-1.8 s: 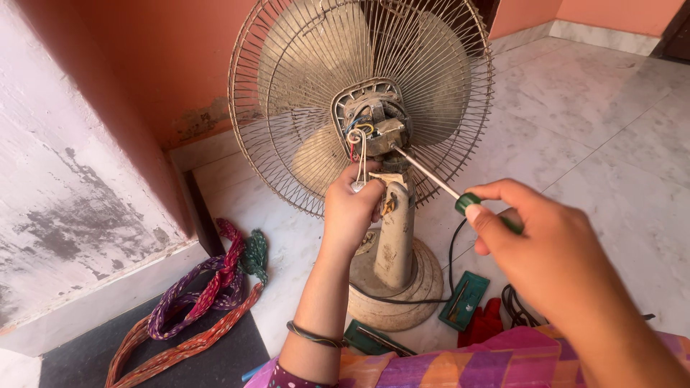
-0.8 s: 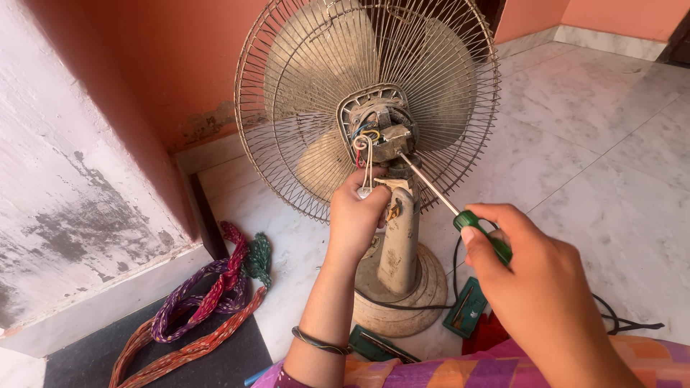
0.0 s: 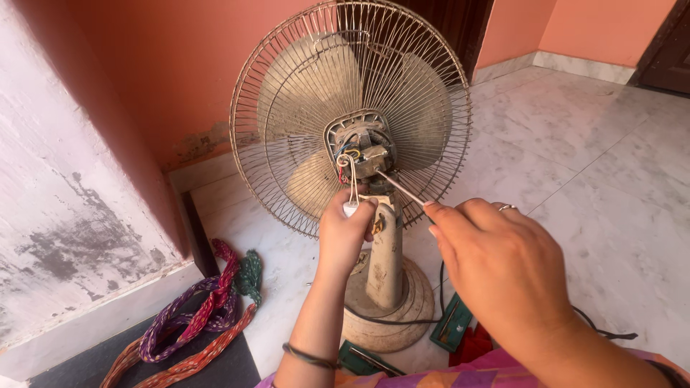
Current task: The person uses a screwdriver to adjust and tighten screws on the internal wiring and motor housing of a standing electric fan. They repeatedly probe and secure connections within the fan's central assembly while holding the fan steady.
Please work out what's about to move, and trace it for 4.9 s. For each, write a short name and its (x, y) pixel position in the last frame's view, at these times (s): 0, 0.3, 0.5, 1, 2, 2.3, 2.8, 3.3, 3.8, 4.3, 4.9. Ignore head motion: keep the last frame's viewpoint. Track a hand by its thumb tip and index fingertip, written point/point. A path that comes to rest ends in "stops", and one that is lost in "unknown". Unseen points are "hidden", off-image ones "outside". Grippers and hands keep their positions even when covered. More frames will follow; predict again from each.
green-handled screwdriver: (420, 203) (413, 189) (384, 170) (436, 199) (417, 221) (418, 221) (417, 223) (418, 221) (414, 198) (409, 197) (419, 190)
white wired capacitor: (350, 209) (351, 183) stops
left hand: (370, 199)/(362, 187) (373, 202)/(351, 173) (409, 205)/(424, 168) (401, 189)/(412, 171) (399, 198)/(403, 185) (402, 198)/(403, 187) (403, 197)/(404, 189) (400, 195)/(401, 188) (392, 188)/(403, 161) (390, 183)/(394, 165) (399, 178)/(396, 164)
right hand: (436, 233)/(432, 210) (435, 226)/(426, 199) (436, 229)/(426, 199) (455, 233)/(469, 201) (435, 291)/(444, 256) (438, 289)/(443, 256) (435, 294)/(440, 261) (432, 291)/(440, 255) (422, 253)/(428, 213) (419, 253)/(417, 207) (433, 229)/(450, 188)

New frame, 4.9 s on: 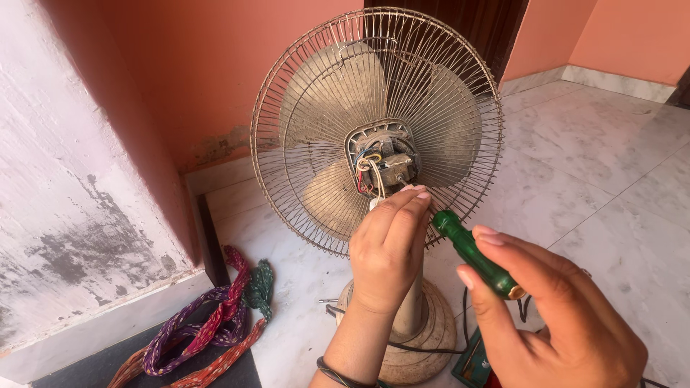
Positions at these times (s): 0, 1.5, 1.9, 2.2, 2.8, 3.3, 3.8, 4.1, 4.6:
green-handled screwdriver: (450, 225) (469, 243) (411, 198) (463, 243) (417, 203) (455, 245) (470, 250) (449, 240) (443, 241)
left hand: (424, 207)/(423, 194) (451, 247)/(462, 207) (462, 245)/(468, 211) (461, 247)/(455, 228) (455, 237)/(456, 210) (455, 243)/(445, 228) (457, 244)/(461, 224) (452, 244)/(442, 227) (443, 246)/(432, 231)
right hand: (466, 271)/(489, 228) (498, 283)/(488, 241) (507, 279)/(480, 247) (470, 279)/(489, 237) (484, 284)/(446, 257) (471, 289)/(472, 249) (492, 275)/(485, 232) (451, 276)/(459, 238) (444, 282)/(462, 238)

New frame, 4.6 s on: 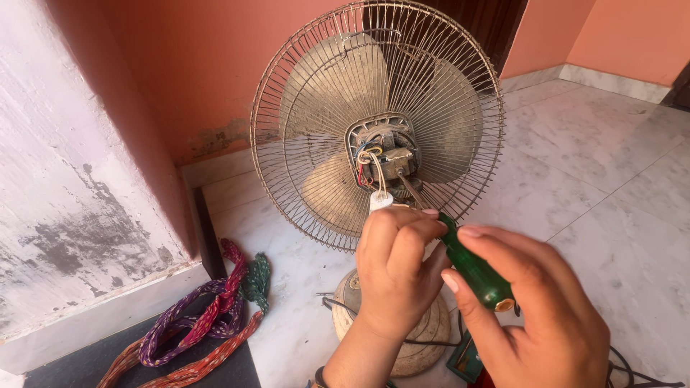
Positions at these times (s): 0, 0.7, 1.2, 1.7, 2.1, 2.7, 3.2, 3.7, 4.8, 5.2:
green-handled screwdriver: (451, 235) (449, 232) (501, 249) (488, 279) (482, 285) (520, 303) (494, 343) (490, 359) (480, 357) (479, 358)
left hand: (449, 240)/(439, 224) (448, 240)/(435, 226) (397, 190)/(384, 166) (406, 182)/(394, 163) (400, 178)/(391, 170) (432, 210)/(442, 200) (423, 287)/(428, 277) (413, 283)/(428, 277) (304, 353)/(301, 354) (302, 264)/(300, 262)
right hand: (451, 275)/(471, 231) (456, 280)/(480, 228) (538, 293)/(578, 271) (533, 310)/(557, 284) (527, 317)/(544, 285) (572, 306)/(580, 280) (514, 320)/(501, 315) (510, 324)/(498, 318) (497, 322)/(485, 317) (497, 323)/(486, 318)

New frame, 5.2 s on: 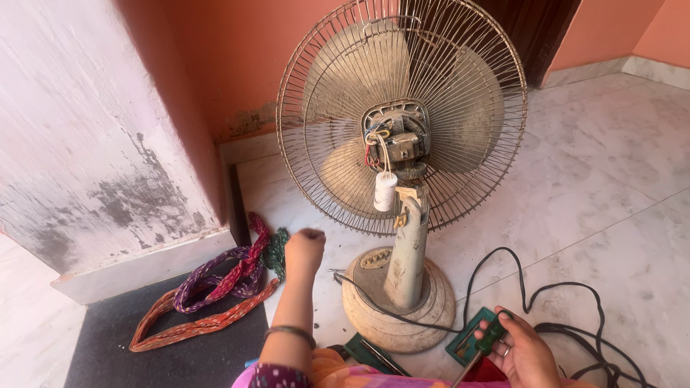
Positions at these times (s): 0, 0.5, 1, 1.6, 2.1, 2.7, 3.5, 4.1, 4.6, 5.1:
green-handled screwdriver: (482, 347) (484, 306) (510, 259) (475, 218) (468, 215) (467, 203) (468, 204) (467, 229) (472, 234) (474, 213)
white wired capacitor: (385, 191) (381, 189) (379, 200) (380, 199) (379, 198) (391, 198) (367, 193) (358, 205) stops
left hand: (318, 237)/(317, 236) (398, 190)/(374, 172) (396, 189)/(387, 188) (396, 196)/(395, 197) (393, 194)/(395, 197) (404, 195)/(409, 198) (375, 192)/(386, 191) (359, 192)/(370, 191) stops
right hand: (505, 316)/(495, 310) (523, 308)/(514, 314) (536, 299)/(530, 279) (479, 240)/(488, 210) (473, 239)/(475, 209) (455, 240)/(459, 192) (481, 207)/(466, 195) (467, 242)/(477, 216) (473, 251)/(484, 229) (484, 243)/(488, 217)

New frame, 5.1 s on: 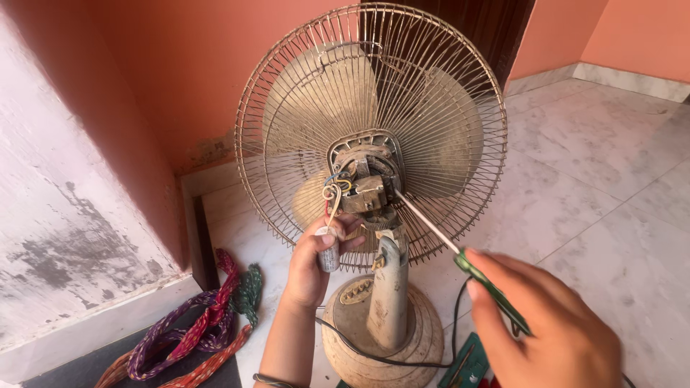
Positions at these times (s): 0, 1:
green-handled screwdriver: (461, 259) (451, 248)
right hand: (477, 295)/(478, 263) (460, 273)/(464, 242)

